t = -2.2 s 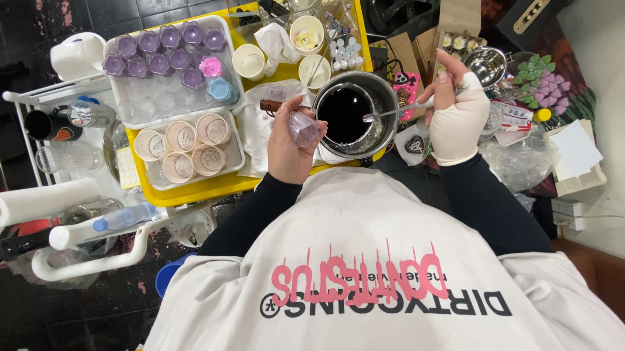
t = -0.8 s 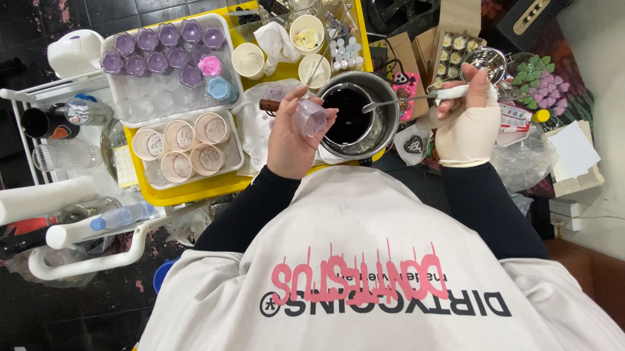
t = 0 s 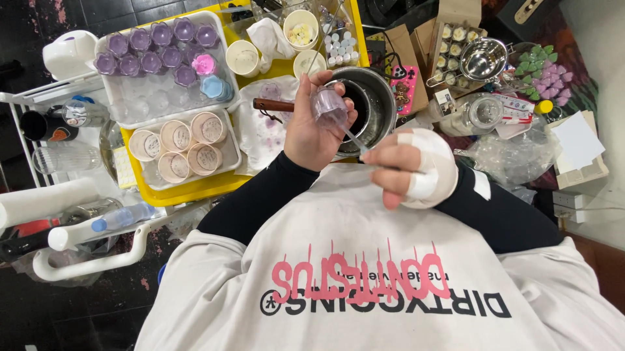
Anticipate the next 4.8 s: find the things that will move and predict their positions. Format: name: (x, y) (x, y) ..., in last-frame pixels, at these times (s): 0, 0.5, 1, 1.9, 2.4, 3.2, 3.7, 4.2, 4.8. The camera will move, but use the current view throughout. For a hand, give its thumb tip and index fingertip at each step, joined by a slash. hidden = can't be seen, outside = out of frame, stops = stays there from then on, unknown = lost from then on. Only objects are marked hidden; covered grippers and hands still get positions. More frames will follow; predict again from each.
translucent purple flower mold: (329, 107) (329, 109) (331, 111) (342, 105) (339, 100) (305, 115) (306, 116) (315, 111) (326, 105)
long metal spoon with white handle: (363, 148) (361, 157) (368, 160) (370, 149) (379, 143) (410, 110) (417, 110) (412, 107) (412, 125)
left hand: (302, 77)/(328, 76) (295, 79)/(327, 79) (295, 81)/(330, 88) (317, 87)/(344, 90) (313, 83)/(338, 83) (263, 89)/(298, 97) (279, 93)/(300, 91) (296, 98)/(303, 86) (293, 87)/(323, 82)
right hand: (374, 211)/(377, 177) (372, 220)/(376, 186) (382, 225)/(383, 188) (381, 211)/(383, 178) (383, 182)/(387, 164) (462, 97)/(444, 109) (465, 94)/(450, 88) (459, 80)/(463, 56) (501, 152)/(471, 131)

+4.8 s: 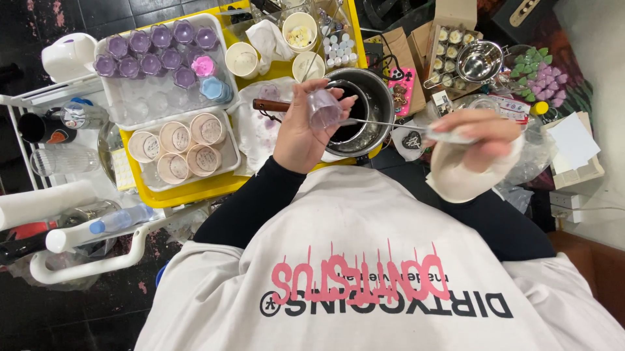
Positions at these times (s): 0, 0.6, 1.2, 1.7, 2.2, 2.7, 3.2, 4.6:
translucent purple flower mold: (324, 107) (332, 110) (329, 106) (328, 106) (334, 106) (342, 101) (329, 91) (334, 98)
long metal spoon with white handle: (410, 128) (378, 152) (380, 139) (381, 139) (377, 136) (389, 144) (393, 143) (377, 135)
left hand: (292, 90)/(322, 85) (300, 83)/(330, 88) (295, 79)/(328, 86) (289, 85)/(322, 88) (295, 86)/(328, 89) (314, 79)/(335, 84) (296, 62)/(327, 70) (312, 69)/(331, 75)
right hand: (499, 154)/(469, 133) (413, 211)/(401, 179) (418, 187)/(402, 158) (409, 189)/(402, 162) (401, 188)/(396, 162) (424, 194)/(413, 170) (412, 178)/(409, 164) (391, 199)/(391, 165)

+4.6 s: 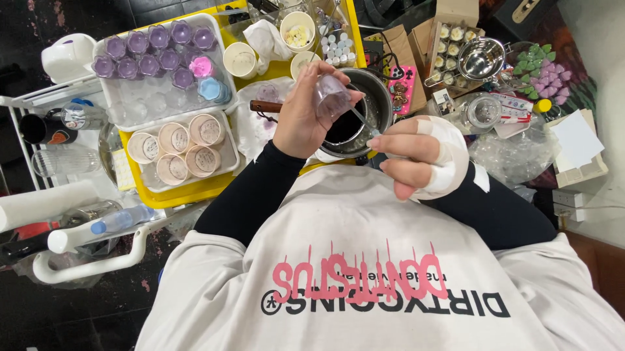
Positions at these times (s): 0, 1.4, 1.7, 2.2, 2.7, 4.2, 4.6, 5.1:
translucent purple flower mold: (331, 97) (334, 102) (331, 101) (335, 103) (339, 101) (301, 126) (298, 129) (295, 131)
long metal spoon with white handle: (374, 133) (367, 132) (369, 139) (378, 134) (371, 142) (400, 118) (400, 114) (404, 108)
left hand: (309, 67)/(328, 73) (303, 58)/(336, 85) (294, 58)/(330, 85) (299, 62)/(334, 87) (308, 59)/(340, 87) (258, 97)/(296, 110) (256, 100)/(294, 114) (253, 103)/(290, 116)
right hand: (389, 197)/(388, 164) (378, 191)/(379, 161) (387, 194)/(385, 167) (405, 179)/(395, 156) (386, 199)/(387, 168) (451, 109)/(433, 126) (451, 102)/(433, 112) (456, 92)/(429, 97)

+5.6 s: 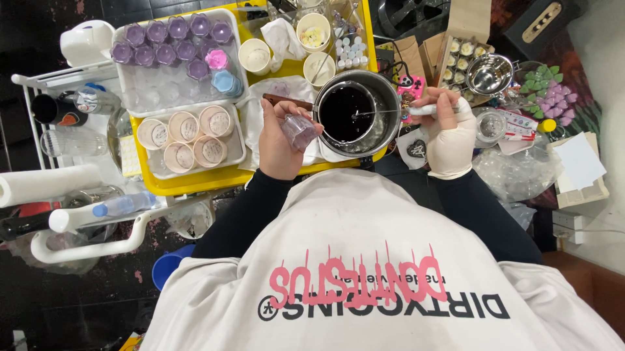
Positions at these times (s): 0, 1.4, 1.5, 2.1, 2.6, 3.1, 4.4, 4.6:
translucent purple flower mold: (299, 131) (298, 139) (295, 138) (302, 120) (331, 106) stops
long metal spoon with white handle: (403, 111) (408, 116) (409, 112) (417, 103) (375, 141) (371, 137) (376, 134) (381, 142)
left hand: (263, 102)/(294, 115) (270, 109)/(294, 121) (267, 110)/(290, 122) (286, 101)/(293, 96) (299, 78)/(331, 82) (303, 74)/(338, 84) (308, 82)/(332, 88) (303, 80)/(327, 84)
right hand: (446, 98)/(432, 92) (439, 89)/(446, 63) (439, 84)/(449, 55) (505, 89)/(478, 72) (392, 202)/(386, 168) (375, 202)/(378, 167) (403, 180)/(396, 159) (419, 189)/(403, 164)

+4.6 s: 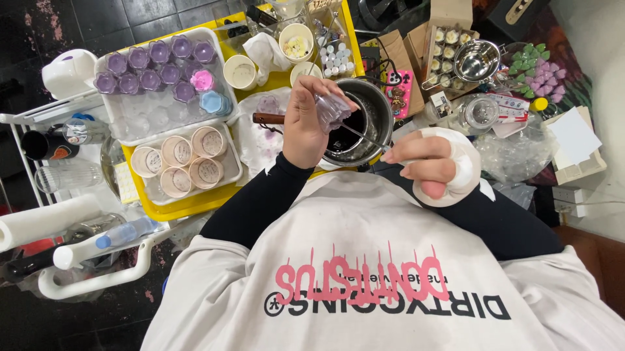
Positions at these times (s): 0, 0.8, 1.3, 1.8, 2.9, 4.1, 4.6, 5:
translucent purple flower mold: (332, 111) (336, 107) (322, 127) (316, 128) (316, 129) (311, 126) stops
long metal spoon with white handle: (385, 149) (388, 151) (399, 128) stops
left hand: (299, 92)/(323, 93) (316, 89)/(332, 92) (296, 104)/(313, 110) (292, 105)/(308, 112) (294, 106)/(309, 113) (285, 106)/(301, 112) stops
right hand: (427, 194)/(409, 169) (409, 195)/(404, 174) (431, 127)/(424, 117) (429, 121)/(425, 112) (429, 126)/(425, 114) (438, 111)/(429, 103) (437, 113)/(426, 104) (432, 116)/(425, 108)

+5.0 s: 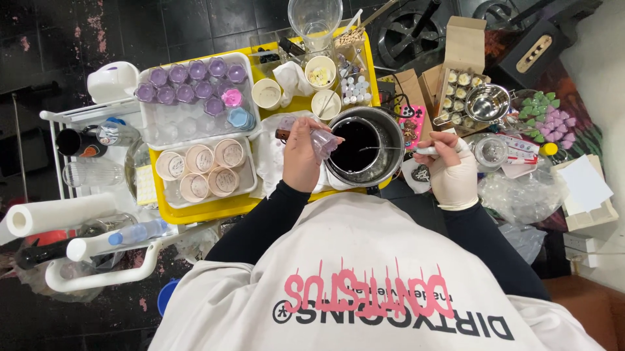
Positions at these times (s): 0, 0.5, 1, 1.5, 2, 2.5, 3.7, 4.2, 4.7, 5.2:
translucent purple flower mold: (323, 143) (323, 144) (323, 128) (339, 129) (338, 131) (338, 131) (341, 130) stops
long metal spoon with white handle: (410, 149) (412, 151) (425, 144) (383, 155) (375, 159) (374, 160) (383, 172) (378, 181) (382, 179) (390, 172)
left hand: (302, 122)/(317, 128) (301, 124)/(317, 128) (297, 105)/(319, 111) (314, 98)/(337, 109) (308, 102)/(333, 113) (308, 104)/(334, 115) (312, 103)/(336, 113) (309, 92)/(341, 113) (326, 98)/(348, 122) (324, 97)/(345, 121)
right hand: (442, 144)/(435, 136) (443, 144)/(438, 137) (496, 140)/(468, 140) (405, 195)/(394, 174) (390, 203)/(386, 181) (392, 205)/(387, 183) (404, 227)/(397, 198) (404, 228)/(401, 209) (405, 221)/(405, 206) (421, 204)/(417, 196)

